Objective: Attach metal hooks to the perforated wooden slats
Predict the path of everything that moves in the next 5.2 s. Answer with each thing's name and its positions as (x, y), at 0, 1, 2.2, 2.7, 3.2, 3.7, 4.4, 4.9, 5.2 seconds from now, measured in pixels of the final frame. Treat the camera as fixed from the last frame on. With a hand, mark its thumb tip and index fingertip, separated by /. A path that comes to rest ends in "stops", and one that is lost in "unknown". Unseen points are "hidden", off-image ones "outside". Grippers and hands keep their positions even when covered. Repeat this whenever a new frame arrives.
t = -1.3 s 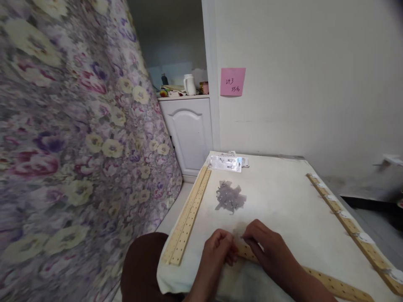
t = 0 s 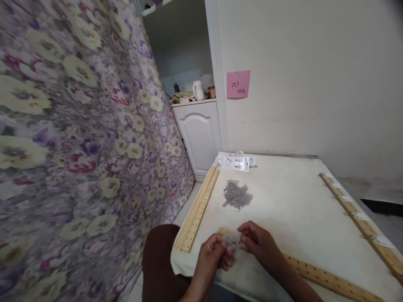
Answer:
perforated wooden slat: (296, 265) (296, 265) (296, 265) (296, 265) (296, 265) (296, 265) (296, 265) (254, 245) (265, 252)
metal hook with clear adhesive pad: (233, 242) (240, 244) (223, 232) (224, 232) (223, 232) (223, 233) (223, 232) (214, 218) (214, 218)
left hand: (230, 239)/(225, 246) (228, 257)/(226, 249) (218, 239)/(221, 234) (219, 237)/(222, 233) (219, 236)/(223, 234) (220, 237)/(223, 234) (219, 237)/(222, 234) (214, 236)/(218, 232) (211, 236)/(214, 230)
right hand: (243, 238)/(239, 234) (244, 232)/(239, 231) (228, 222)/(222, 222) (227, 222)/(222, 222) (226, 223)/(223, 222) (226, 230)/(223, 222) (225, 230)/(222, 220) (261, 252)/(257, 239) (276, 263)/(271, 253)

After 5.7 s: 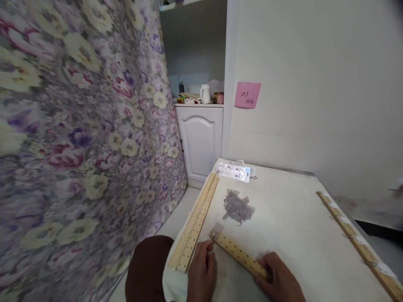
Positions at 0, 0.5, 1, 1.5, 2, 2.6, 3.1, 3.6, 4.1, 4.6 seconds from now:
perforated wooden slat: (257, 268) (244, 262) stops
metal hook with clear adhesive pad: hidden hidden (241, 218) (234, 236) (234, 233) (237, 230) (234, 236) (233, 246) (228, 244) (226, 245)
left hand: (212, 253)/(215, 244) (213, 253)/(216, 246) (214, 252)/(216, 247) (220, 252)/(222, 251) (240, 252)/(247, 251) (235, 237)/(236, 247) (238, 241)/(236, 254) (232, 248)/(229, 254) (225, 258)/(224, 257) (221, 254)/(224, 251)
right hand: (262, 278)/(262, 270) (252, 236)/(249, 236) (245, 222)/(244, 224) (241, 231)/(240, 234) (241, 232)/(240, 237) (242, 235)/(244, 240) (240, 238)/(240, 239) (238, 241)/(238, 239) (232, 235)/(232, 235) (231, 237)/(230, 235)

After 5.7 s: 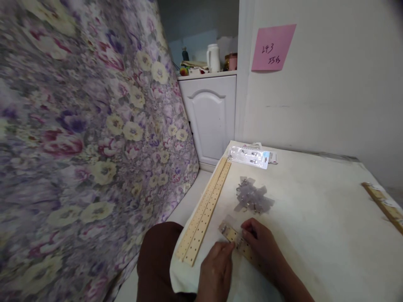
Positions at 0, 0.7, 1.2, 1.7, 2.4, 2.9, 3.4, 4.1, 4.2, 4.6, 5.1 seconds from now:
metal hook with clear adhesive pad: (239, 239) (240, 242) (241, 243) (242, 245) (242, 248) (242, 249) (242, 246) (249, 245) stops
right hand: (246, 233)/(244, 232) (246, 234)/(244, 233) (246, 234)/(244, 233) (247, 233)/(244, 232) (242, 238)/(243, 231) (242, 238)/(243, 231) (242, 238)/(242, 227) (252, 236)/(248, 227) (257, 241)/(253, 234) (274, 284)/(268, 264) (268, 264)/(262, 254)

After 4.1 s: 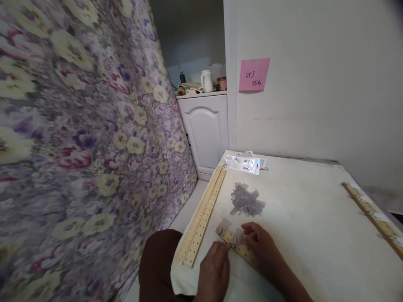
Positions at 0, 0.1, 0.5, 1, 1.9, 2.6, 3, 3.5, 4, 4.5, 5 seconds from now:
perforated wooden slat: (251, 258) (251, 258) (255, 260) (252, 252) (242, 243) stops
metal hook with clear adhesive pad: hidden hidden hidden hidden hidden (251, 231) (256, 241) (257, 238) (265, 250) (261, 255) (247, 247)
metal hook with clear adhesive pad: hidden hidden hidden hidden hidden (253, 238) (257, 241) (273, 231) stops
right hand: (246, 236)/(243, 228) (251, 241)/(247, 235) (267, 278)/(261, 261) (261, 261)/(256, 252) (265, 250)/(260, 246) (268, 243)/(263, 234) (264, 255)/(258, 240) (289, 239)/(283, 231) (268, 246)/(265, 242) (268, 248)/(261, 240) (253, 242)/(248, 237)

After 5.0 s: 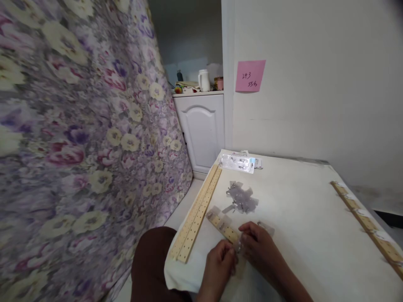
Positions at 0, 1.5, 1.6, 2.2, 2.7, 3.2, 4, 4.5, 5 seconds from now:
left hand: (234, 249)/(234, 257) (226, 260)/(234, 244) (227, 260)/(235, 243) (228, 261)/(236, 243) (227, 261)/(235, 244) (228, 260)/(235, 245) (228, 259)/(235, 244) (227, 258)/(235, 244) (223, 262)/(235, 245)
right hand: (245, 237)/(241, 233) (240, 230)/(236, 226) (241, 230)/(236, 226) (241, 230)/(237, 227) (241, 230)/(237, 227) (241, 229)/(237, 227) (239, 236)/(237, 227) (238, 236)/(236, 224) (253, 232)/(250, 225)

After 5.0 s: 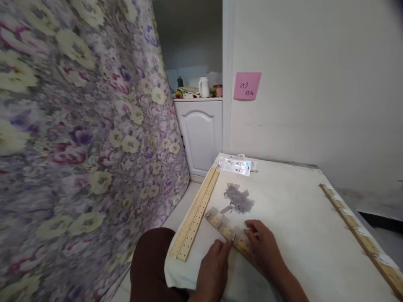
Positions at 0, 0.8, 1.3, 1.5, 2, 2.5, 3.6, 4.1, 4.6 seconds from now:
metal hook with clear adhesive pad: (261, 226) (260, 225) (259, 244) (255, 248) (252, 250) stops
left hand: (222, 259)/(233, 242) (224, 256)/(233, 245) (232, 262)/(238, 260) (238, 268)/(244, 265) (237, 274)/(247, 257) stops
right hand: (250, 229)/(247, 224) (268, 229)/(266, 227) (265, 237)/(258, 234) (259, 241)/(252, 236) (256, 238)/(248, 235) stops

